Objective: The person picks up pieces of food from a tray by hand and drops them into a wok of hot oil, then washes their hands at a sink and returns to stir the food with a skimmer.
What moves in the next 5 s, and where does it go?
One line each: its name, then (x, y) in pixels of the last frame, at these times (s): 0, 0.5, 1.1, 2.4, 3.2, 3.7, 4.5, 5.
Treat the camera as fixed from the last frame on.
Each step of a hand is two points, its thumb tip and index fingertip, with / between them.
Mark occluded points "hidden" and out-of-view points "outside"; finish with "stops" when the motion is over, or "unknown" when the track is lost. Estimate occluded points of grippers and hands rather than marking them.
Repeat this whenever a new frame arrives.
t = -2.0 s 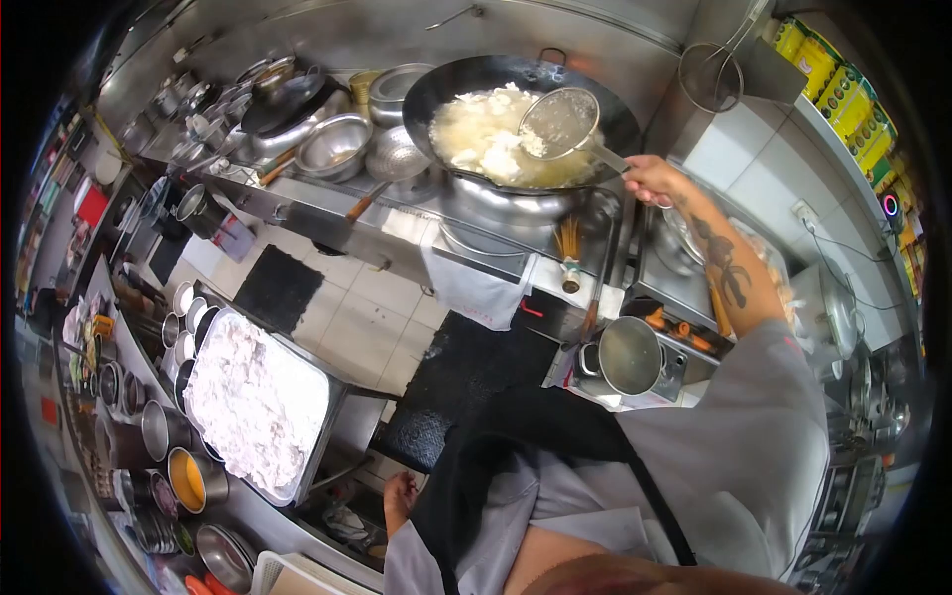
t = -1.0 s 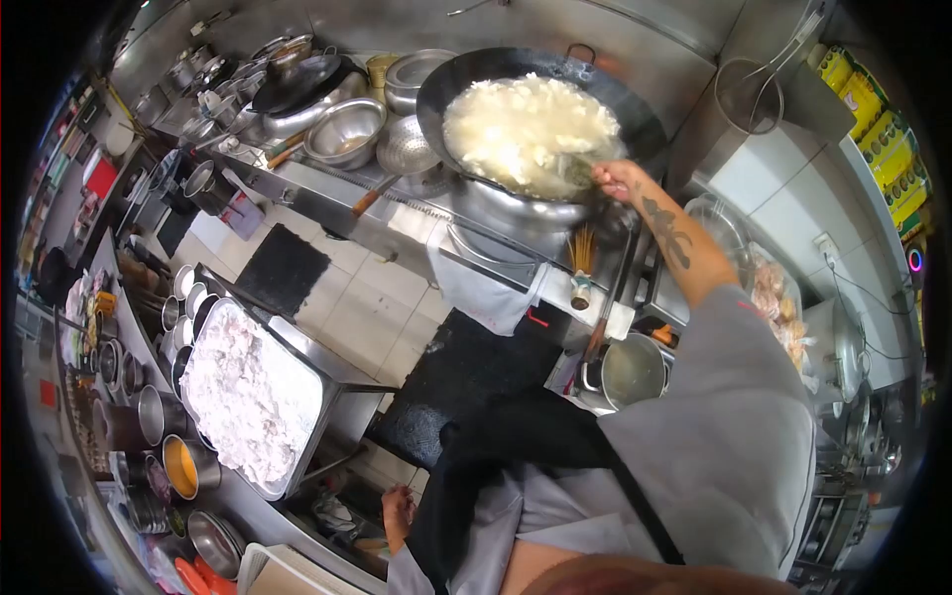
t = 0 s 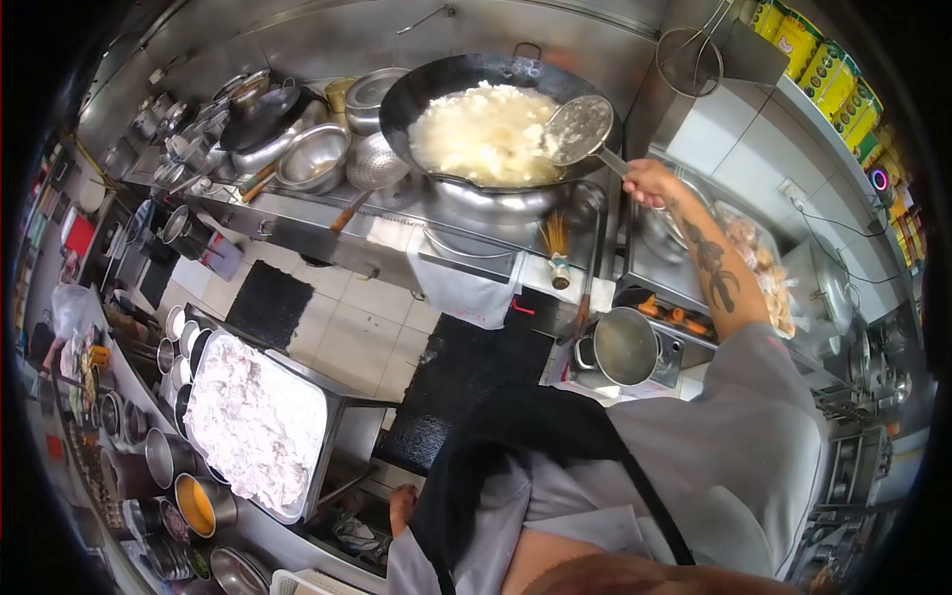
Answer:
wire mesh skimmer with metal handle: (579, 129) (587, 144) (517, 163) (605, 113) (522, 96) (577, 112) (581, 96) (603, 121)
left hand: (412, 488)/(415, 491) (415, 484)/(414, 488) (414, 490)/(415, 489) (411, 480)/(415, 480) (433, 508)/(432, 507) (412, 483)/(410, 480) (410, 475)/(407, 473) (419, 484)/(416, 482)
right hand: (627, 177)/(630, 184) (625, 163)/(630, 167) (584, 185)/(583, 185) (630, 146)/(633, 152) (560, 125)/(565, 128) (615, 155)/(617, 156) (624, 157)/(620, 156) (641, 151)/(645, 154)

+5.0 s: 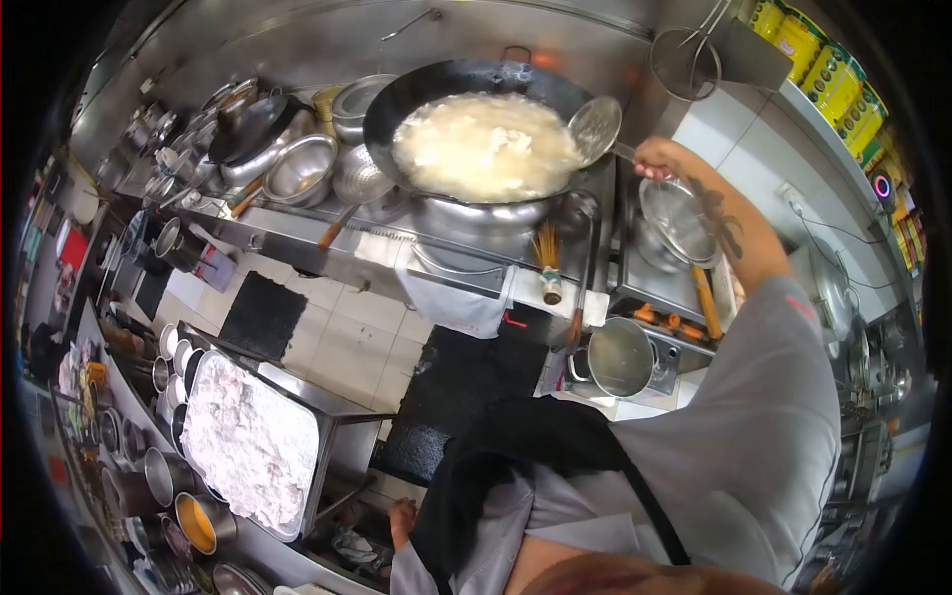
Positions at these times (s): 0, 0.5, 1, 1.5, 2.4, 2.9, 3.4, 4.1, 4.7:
wire mesh skimmer with metal handle: (593, 131) (518, 149) (573, 124) (594, 123) (594, 133) (584, 155) (607, 130) (594, 148) (590, 121)
left hand: (413, 499)/(411, 497) (425, 514)/(422, 514) (414, 499)/(406, 495) (411, 496)/(405, 489) (418, 494)/(413, 488) (412, 489)/(409, 484) (409, 487)/(407, 484) (417, 504)/(415, 497) (421, 473)/(415, 468)
right hand: (634, 162)/(639, 165) (538, 151)/(545, 154) (601, 161)/(604, 162) (618, 174)/(621, 172) (620, 178)/(619, 179) (637, 194)/(639, 193) (645, 180)/(646, 178) (634, 190)/(635, 191) (651, 187)/(648, 183)

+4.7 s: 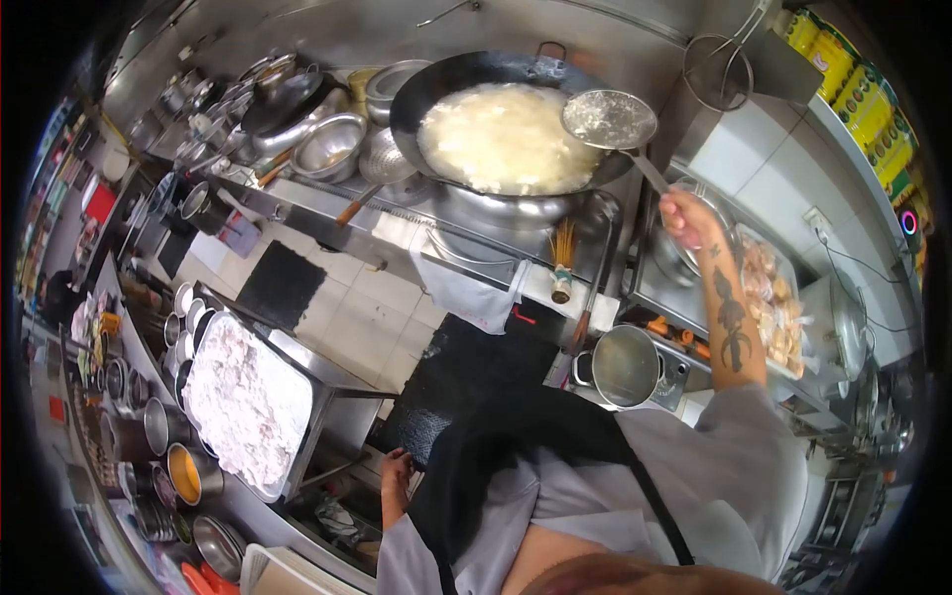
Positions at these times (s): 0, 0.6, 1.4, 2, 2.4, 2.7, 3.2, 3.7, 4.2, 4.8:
wire mesh skimmer with metal handle: (610, 120) (565, 132) (432, 115) (450, 113) (438, 117) (436, 116) (448, 122) (441, 107) (452, 113) (436, 115)
left hand: (410, 454)/(404, 449) (405, 386)/(402, 378) (390, 371)/(385, 356) (386, 380)/(378, 361) (377, 387)/(368, 368) (381, 384)/(371, 362) (374, 385)/(364, 361) (362, 400)/(349, 377) (373, 394)/(362, 369) (361, 401)/(347, 377)
right hand: (668, 193)/(665, 188) (610, 208)/(608, 202) (461, 162)/(470, 142) (495, 159)/(490, 154) (464, 158)/(464, 161) (464, 151)/(465, 154) (479, 154)/(481, 157) (457, 139)/(459, 143) (494, 152)/(493, 149) (452, 146)/(453, 147)

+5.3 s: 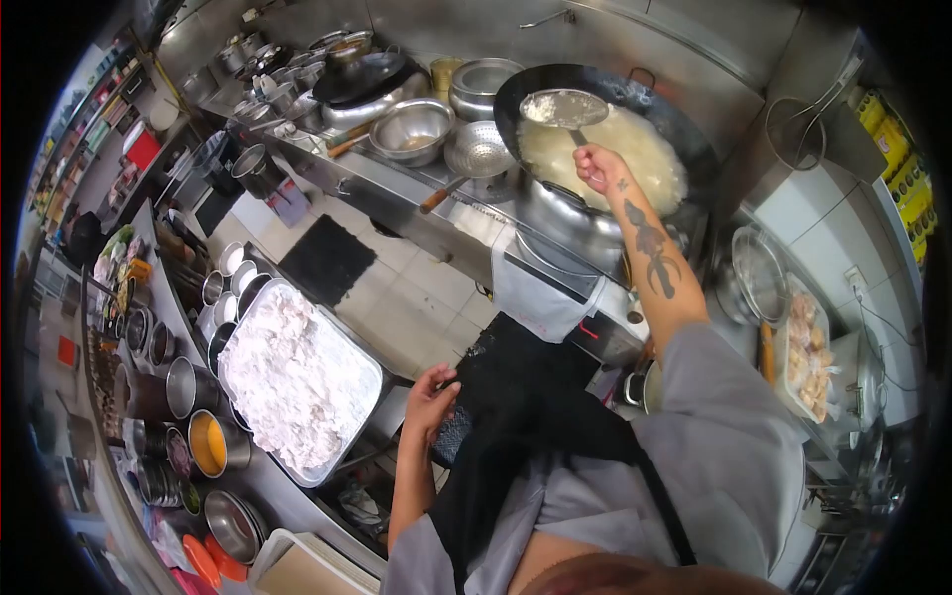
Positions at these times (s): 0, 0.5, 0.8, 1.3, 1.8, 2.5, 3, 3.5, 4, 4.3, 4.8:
wire mesh skimmer with metal handle: (565, 109) (546, 124) (540, 84) (524, 80) (460, 100) (453, 96) (553, 79) (561, 113) (563, 110) (549, 112) (565, 132)
perforated steel ladle with wooden handle: (479, 152) (479, 152) (479, 152) (471, 155) (462, 165) (475, 166) stops
left hand: (459, 387)/(447, 366) (443, 232)/(435, 233) (431, 215)/(412, 209) (429, 209)/(426, 213) (434, 221)/(429, 221) (450, 229)/(440, 230) (440, 208)/(409, 205) (412, 284)/(372, 268) (389, 338)/(348, 319) (393, 342)/(353, 319) (390, 336)/(347, 313)
right hand: (580, 148)/(583, 152) (583, 160)/(589, 161) (596, 132)/(601, 136) (560, 140)/(562, 139) (487, 180)/(485, 167) (480, 179)/(483, 169) (571, 136)/(567, 138) (566, 143)/(565, 144) (566, 145)/(563, 145) (583, 153)/(581, 158) (605, 174)/(603, 179)

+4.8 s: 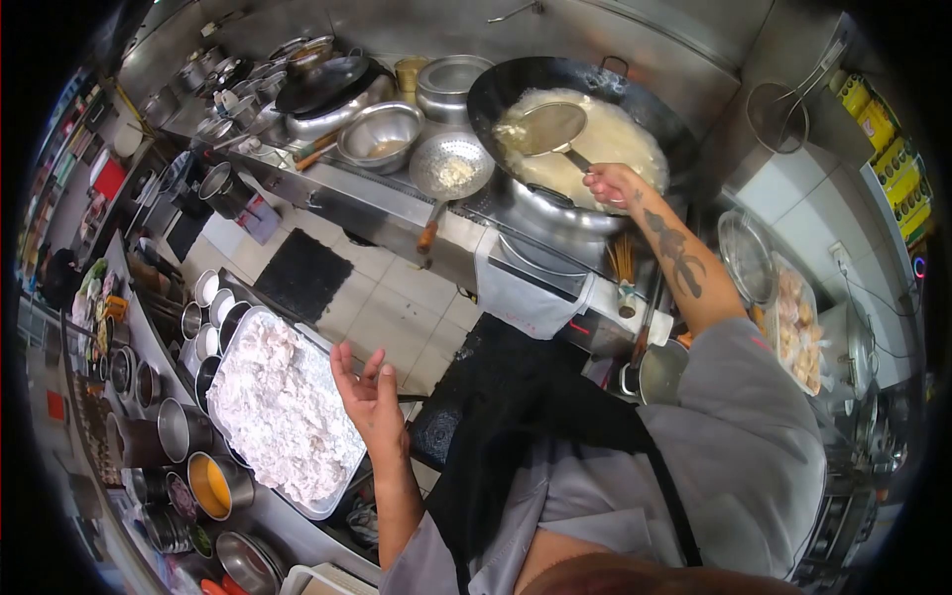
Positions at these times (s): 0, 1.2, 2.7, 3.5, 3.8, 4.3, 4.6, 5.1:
wire mesh skimmer with metal handle: (547, 129) (477, 79) (698, 129) (632, 97) (679, 103) (686, 152) (642, 136) (600, 91)
left hand: (388, 369)/(339, 347) (362, 385)/(308, 367) (429, 371)/(391, 333) (496, 447)/(460, 421) (497, 437)/(464, 403) (516, 407)/(484, 373) (521, 415)/(485, 387) (522, 432)/(489, 401)
right hand: (591, 172)/(590, 177) (513, 135)/(510, 138) (717, 191)/(715, 191) (683, 150)/(668, 139) (732, 166)/(720, 155) (731, 187)/(722, 179) (674, 164)/(670, 159) (666, 131)/(654, 120)

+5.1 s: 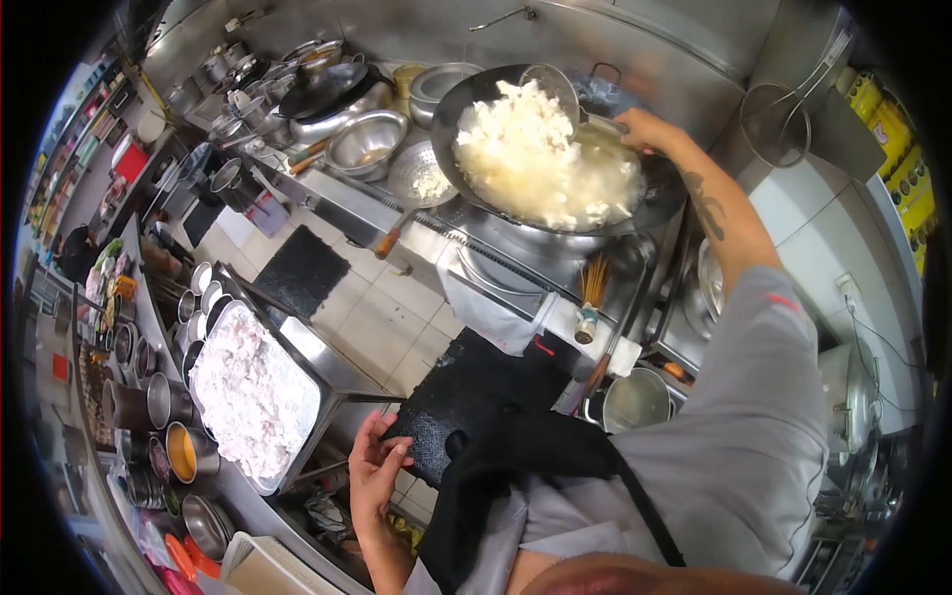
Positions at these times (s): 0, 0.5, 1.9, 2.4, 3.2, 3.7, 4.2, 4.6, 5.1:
wire mesh skimmer with metal handle: (552, 98) (588, 112) (633, 176) (615, 145) (632, 122) (655, 176) (600, 138) (632, 132) (644, 146)
left hand: (403, 448)/(380, 413) (391, 429)/(378, 387) (382, 421)/(368, 385) (383, 435)/(365, 399) (385, 420)/(371, 384) (385, 417)/(372, 380) (392, 431)/(371, 394) (382, 433)/(363, 394) (372, 432)/(356, 392)
right hand: (628, 140)/(617, 128) (719, 155)/(701, 124) (670, 206)/(683, 211) (614, 180)/(618, 182) (665, 191)/(663, 180) (697, 213)/(697, 216) (613, 171)/(616, 174) (655, 187)/(658, 182) (663, 212)/(666, 196)

